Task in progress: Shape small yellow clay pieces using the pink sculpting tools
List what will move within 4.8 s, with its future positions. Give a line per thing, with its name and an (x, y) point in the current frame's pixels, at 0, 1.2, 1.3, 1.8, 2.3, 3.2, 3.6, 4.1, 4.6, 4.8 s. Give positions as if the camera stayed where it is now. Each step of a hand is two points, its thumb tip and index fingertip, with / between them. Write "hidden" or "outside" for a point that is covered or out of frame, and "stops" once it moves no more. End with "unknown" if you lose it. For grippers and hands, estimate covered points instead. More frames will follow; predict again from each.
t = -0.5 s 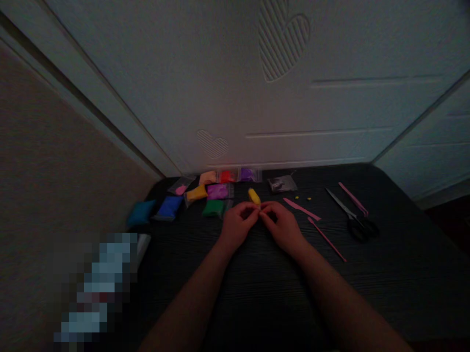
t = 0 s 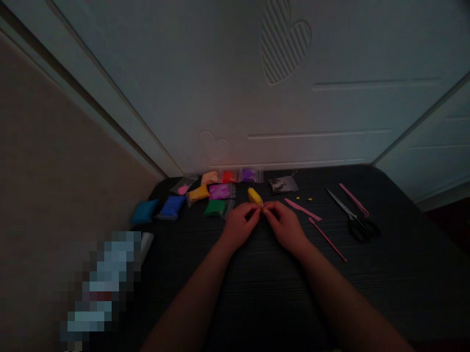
clear bag of yellow clay: (256, 198) (258, 199) (258, 199) (257, 199) (258, 201) (261, 198) (264, 193) (263, 196) stops
left hand: (260, 212)/(262, 210) (263, 215)/(262, 224) (263, 214)/(262, 224) (264, 217)/(265, 222) (266, 218)/(270, 221) (263, 214)/(262, 221) (261, 213)/(265, 210) (262, 214)/(264, 214) (258, 213)/(261, 213) (260, 212)/(260, 214)

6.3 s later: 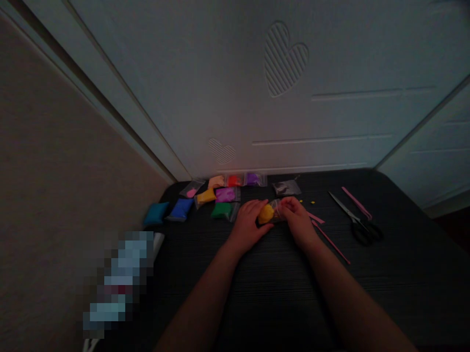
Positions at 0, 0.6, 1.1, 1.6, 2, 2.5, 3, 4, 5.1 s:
clear bag of yellow clay: (267, 212) (265, 213) (264, 213) (262, 215) (262, 215) (264, 216) (262, 216) (261, 220) (260, 220)
left hand: (271, 226)/(268, 202) (266, 222)/(268, 203) (264, 222)/(265, 205) (264, 224)/(266, 209) (264, 223)/(266, 206) (263, 225)/(267, 209) (263, 224)/(267, 209) (261, 222)/(264, 217) (262, 221)/(263, 217)
right hand: (280, 208)/(281, 205) (279, 211)/(273, 209) (277, 212)/(269, 207) (274, 216)/(268, 211) (271, 219)/(266, 211) (272, 217)/(269, 213) (269, 217)/(265, 211) (268, 223)/(263, 217) (269, 221)/(264, 219)

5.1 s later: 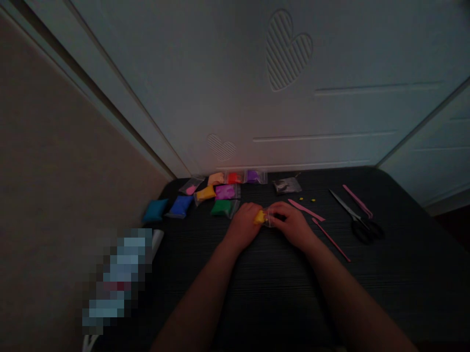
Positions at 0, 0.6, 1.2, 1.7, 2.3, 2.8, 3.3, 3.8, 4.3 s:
clear bag of yellow clay: (260, 217) (260, 216) (261, 216) (257, 210) (256, 211) (256, 210) (254, 209) (249, 206) (246, 205)
left hand: (262, 219)/(264, 215) (261, 219)/(263, 213) (261, 219)/(264, 213) (257, 216)/(259, 208) (258, 216)/(260, 208) (258, 216)/(259, 207) (255, 213)/(257, 206) (252, 212)/(253, 204) (254, 211)/(253, 205)
right hand: (269, 219)/(265, 216) (272, 213)/(269, 211) (273, 213)/(273, 212) (289, 198)/(287, 199) (288, 201)/(286, 194) (281, 203)/(279, 209) (274, 218)/(268, 216) (275, 217)/(268, 213) (282, 213)/(273, 210)

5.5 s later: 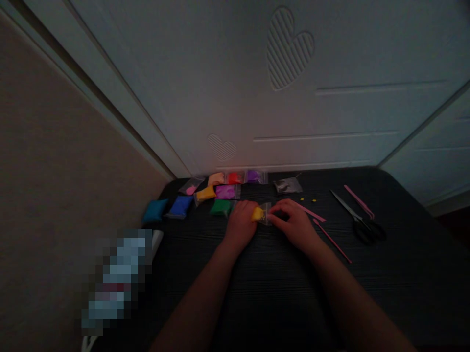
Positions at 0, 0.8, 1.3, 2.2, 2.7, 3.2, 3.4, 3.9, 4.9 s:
clear bag of yellow clay: (258, 213) (260, 217) (261, 218) (255, 210) (257, 214) (259, 215) (255, 212) (249, 206) (249, 206)
left hand: (252, 216)/(258, 212) (258, 218)/(262, 214) (257, 218)/(262, 215) (253, 214)/(255, 207) (250, 218)/(257, 211) (251, 218)/(258, 211) (250, 215)/(255, 209) (248, 211)/(250, 204) (249, 212)/(250, 203)
right hand: (270, 217)/(268, 213) (270, 218)/(265, 215) (270, 220)/(266, 217) (285, 200)/(280, 199) (271, 216)/(270, 211) (274, 213)/(273, 214) (282, 205)/(281, 206) (275, 215)/(271, 216) (277, 204)/(277, 207)

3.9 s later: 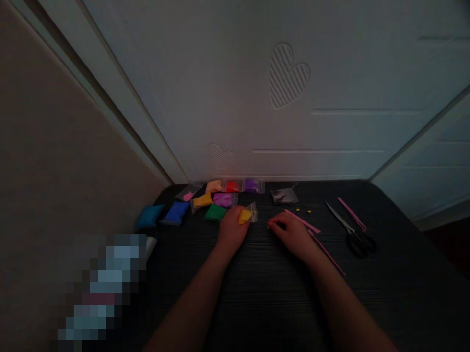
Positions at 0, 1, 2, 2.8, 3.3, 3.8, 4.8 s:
clear bag of yellow clay: (246, 215) (246, 215) (247, 215) (246, 215) (239, 210) stops
right hand: (271, 224)/(267, 226) (274, 214)/(273, 217) (282, 209)/(280, 209) (278, 212)/(277, 213) (267, 228)/(264, 224) stops

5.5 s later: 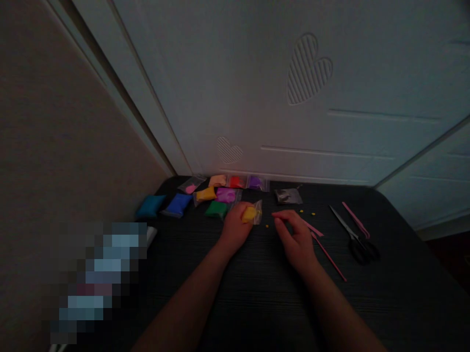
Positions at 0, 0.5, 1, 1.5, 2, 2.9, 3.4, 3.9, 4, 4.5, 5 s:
clear bag of yellow clay: (250, 213) (256, 214) (256, 216) (256, 214) (256, 218) (257, 218) (257, 221) (259, 213) (260, 211) (261, 212) (263, 219)
left hand: (254, 219)/(256, 210) (252, 221)/(259, 207) (252, 219)/(258, 206) (251, 220)/(256, 206) (256, 219)/(258, 212) (254, 221)/(258, 212) (256, 220)/(259, 216) (262, 222)/(260, 204) (264, 219)/(261, 203) (261, 215)/(259, 206) (265, 223)/(265, 211)
right hand: (279, 221)/(273, 216) (270, 225)/(265, 212) (265, 230)/(259, 217) (265, 228)/(261, 217) (260, 233)/(254, 219) (264, 230)/(262, 218) (260, 233)/(254, 230) (272, 221)/(267, 219) (276, 218)/(271, 215) (281, 215)/(284, 206) (281, 215)/(276, 214)

